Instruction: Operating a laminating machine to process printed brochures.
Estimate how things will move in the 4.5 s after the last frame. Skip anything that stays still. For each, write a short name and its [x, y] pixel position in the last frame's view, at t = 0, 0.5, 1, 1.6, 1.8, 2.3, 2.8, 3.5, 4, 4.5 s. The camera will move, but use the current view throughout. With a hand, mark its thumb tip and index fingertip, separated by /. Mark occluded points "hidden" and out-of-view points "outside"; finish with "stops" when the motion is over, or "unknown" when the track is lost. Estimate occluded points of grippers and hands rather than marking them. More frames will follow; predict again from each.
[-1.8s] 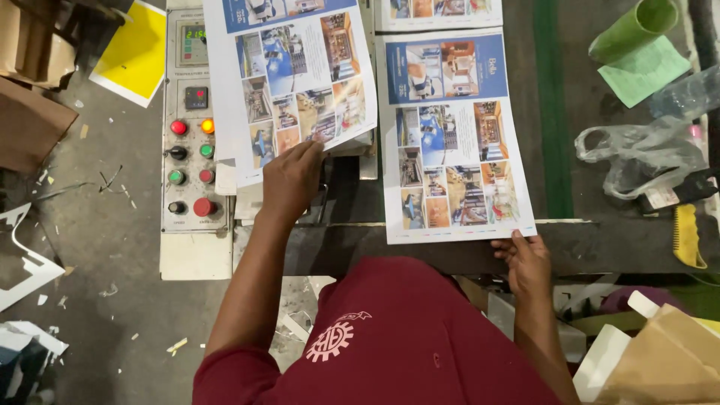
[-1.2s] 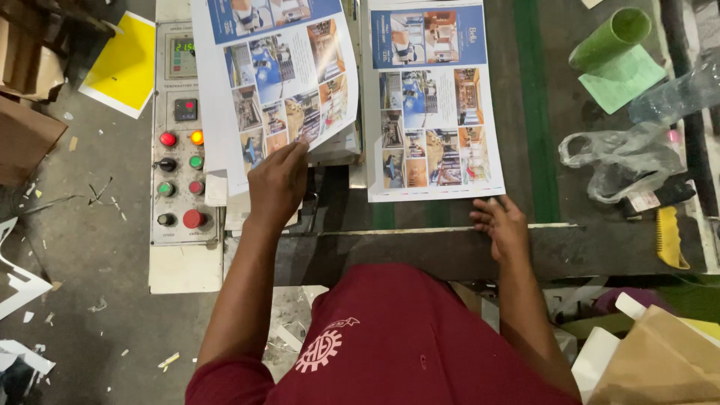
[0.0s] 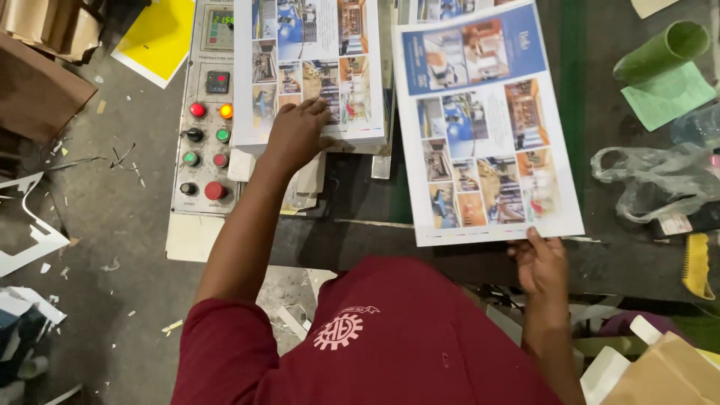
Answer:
printed brochure sheet: [484, 129] [506, 144] [510, 144] [507, 118] [506, 86] [506, 86] hidden hidden hidden hidden
printed brochure sheet: [309, 39] [321, 34] [363, 63] [371, 69] [372, 60] [397, 106] [491, 134] [503, 140] [498, 136] [490, 113]
left hand: [333, 144]/[327, 116] [315, 92]/[317, 89] [348, 153]/[353, 142] [350, 149]/[353, 138] [354, 152]/[357, 138] [405, 204]/[406, 188] [183, 201]/[173, 205] [201, 190]/[189, 194] [214, 173]/[187, 169] [355, 151]/[347, 125]
right hand: [530, 230]/[531, 219] [529, 245]/[528, 235] [513, 251]/[510, 244] [495, 210]/[493, 205] [494, 218]/[494, 209] [444, 197]/[438, 190] [529, 233]/[527, 227] [530, 246]/[529, 239] [515, 243]/[515, 235] [498, 206]/[496, 201]

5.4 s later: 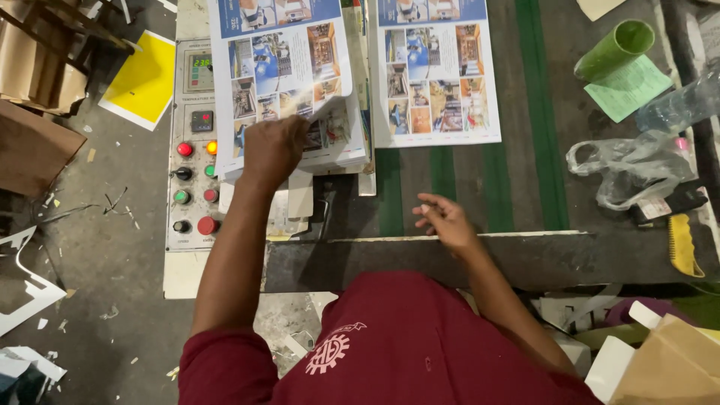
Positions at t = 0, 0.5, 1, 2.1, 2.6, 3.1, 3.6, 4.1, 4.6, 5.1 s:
printed brochure sheet: [283, 65] [282, 88] [368, 102] [458, 134] [447, 103] [429, 26] outside outside outside hidden
printed brochure sheet: hidden hidden [305, 95] [305, 95] [305, 95] [279, 60] [330, 58] [436, 115] [444, 104] [466, 39]
printed brochure sheet: hidden hidden hidden hidden hidden hidden [224, 6] [224, 6] [289, 47] [286, 53]
left hand: [303, 128]/[303, 126] [285, 92]/[284, 90] [409, 214]/[411, 194] [373, 220]/[357, 193] [358, 206]/[353, 191] [314, 179]/[309, 171] [380, 195]/[384, 170] [322, 169]/[314, 143] [299, 150]/[303, 145] [285, 148]/[286, 138]
right hand: [426, 207]/[421, 197] [414, 198]/[406, 188] [431, 193]/[424, 186] [512, 218]/[511, 210] [489, 189]/[486, 186] [476, 107]/[471, 109] [401, 187]/[393, 175] [503, 209]/[501, 201] [483, 200]/[481, 193] [478, 178]/[480, 169]

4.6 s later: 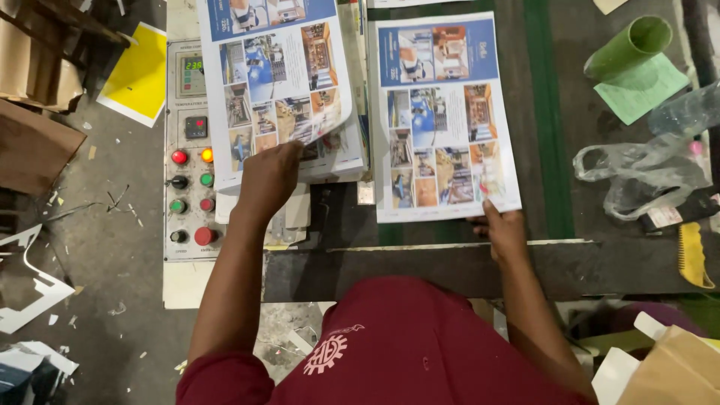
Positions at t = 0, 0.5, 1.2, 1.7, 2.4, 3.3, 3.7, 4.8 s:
printed brochure sheet: [443, 118] [464, 58] [464, 58] [464, 58] [464, 58] [464, 58] [464, 58] hidden
printed brochure sheet: [281, 73] [283, 79] [399, 129] [469, 153] [451, 130] outside stops
printed brochure sheet: hidden hidden [284, 79] [284, 79] [308, 96] [353, 137] [438, 154] [456, 143]
printed brochure sheet: hidden hidden hidden hidden hidden [234, 81] [234, 81] [301, 87]
left hand: [298, 157]/[302, 152] [284, 157]/[284, 147] [345, 187]/[346, 179] [317, 171]/[310, 152] [322, 171]/[325, 162] [410, 220]/[410, 205] [341, 184]/[324, 145] [339, 177]/[338, 167]
right hand: [485, 202]/[483, 194] [479, 180]/[482, 170] [459, 205]/[453, 200] [519, 240]/[515, 233] [486, 212]/[483, 207] [446, 206]/[438, 205] [510, 227]/[503, 223] [502, 234]/[498, 228]

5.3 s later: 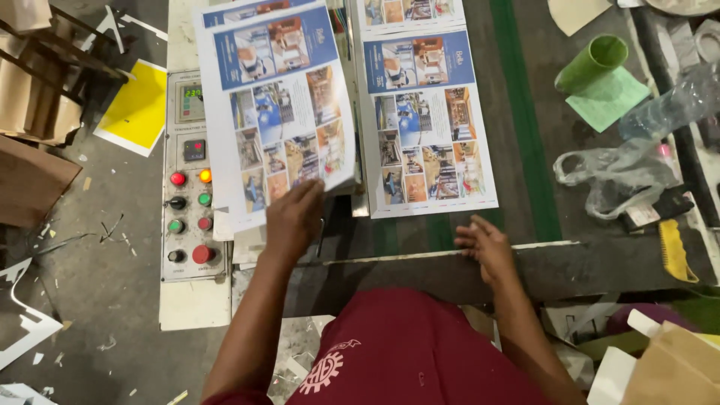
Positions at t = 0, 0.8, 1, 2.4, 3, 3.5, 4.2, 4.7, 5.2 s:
printed brochure sheet: [283, 113] [391, 151] [427, 159] [433, 135] [421, 56] [421, 56] [421, 56] [421, 56] hidden
printed brochure sheet: hidden [264, 97] [264, 97] [292, 106] [341, 150] [430, 161] [458, 169] [442, 164] [422, 58]
printed brochure sheet: hidden hidden hidden hidden [236, 112] [236, 112] [283, 101] [299, 112] [294, 119]
left hand: [322, 198]/[323, 185] [321, 183]/[319, 169] [320, 191]/[307, 161] [319, 187]/[320, 176] [402, 237]/[401, 222] [324, 192]/[308, 157] [305, 162]/[307, 161] [328, 194]/[329, 183] [327, 198]/[328, 183]
right hand: [474, 225]/[471, 215] [469, 228]/[459, 230] [496, 240]/[488, 239] [485, 218]/[480, 216] [416, 224]/[407, 220] [501, 235]/[496, 230] [512, 255]/[506, 250] [492, 251]/[487, 246] [484, 226]/[481, 216]

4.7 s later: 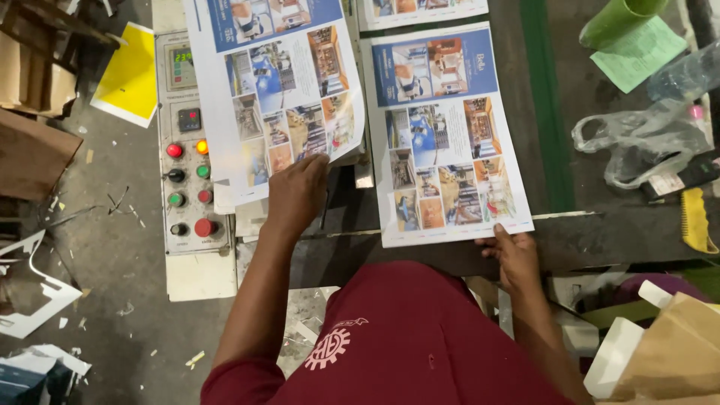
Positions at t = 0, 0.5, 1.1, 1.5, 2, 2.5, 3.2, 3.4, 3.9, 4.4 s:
printed brochure sheet: [444, 137] [423, 14] [423, 14] [423, 14] [423, 14] [423, 14] hidden hidden hidden hidden
printed brochure sheet: [286, 81] [278, 90] [362, 122] [448, 131] [457, 137] [451, 137] [433, 86] stops
printed brochure sheet: hidden hidden [233, 79] [233, 79] [277, 50] [305, 66] [238, 146] [325, 125] [407, 124] [458, 145]
printed brochure sheet: hidden hidden hidden hidden hidden hidden [206, 110] [206, 110] [206, 110] [277, 63]
left hand: [324, 170]/[326, 158] [323, 174]/[323, 158] [369, 188]/[371, 182] [319, 166]/[310, 136] [294, 129]/[297, 123] [328, 174]/[330, 162] [353, 183]/[351, 171] [403, 211]/[403, 196] [323, 158]/[316, 139] [308, 151]/[306, 139]
right hand: [498, 226]/[493, 220] [491, 200]/[489, 190] [453, 196]/[443, 193] [516, 218]/[510, 210] [517, 228]/[512, 222] [505, 231]/[500, 226] [477, 207]/[479, 194] [436, 205]/[430, 194] [498, 206]/[492, 201] [523, 231]/[518, 224]

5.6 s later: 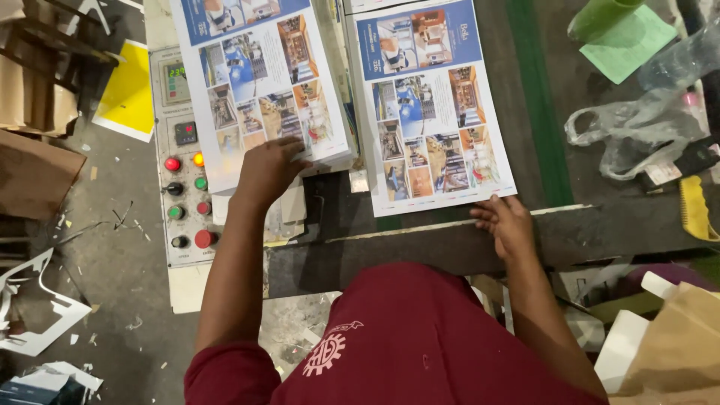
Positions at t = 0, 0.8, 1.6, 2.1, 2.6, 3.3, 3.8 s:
printed brochure sheet: [430, 109] [418, 34] stops
printed brochure sheet: [264, 70] [346, 114] [451, 140] [445, 145] [434, 113] [422, 53] [403, 18]
printed brochure sheet: hidden [227, 81] [264, 64] [277, 91] [275, 90] [304, 99] [293, 100]
left hand: [306, 163]/[300, 147] [374, 201]/[374, 191] [292, 143]/[293, 134] [317, 169]/[318, 159] [315, 170]/[315, 156] [370, 179]/[366, 170] [366, 180]/[362, 170]
right hand: [494, 197]/[489, 192] [426, 191]/[419, 186] [518, 223]/[512, 215] [507, 224]/[499, 218] [491, 196]/[487, 190] [428, 143]/[444, 113] [425, 121]/[433, 97]

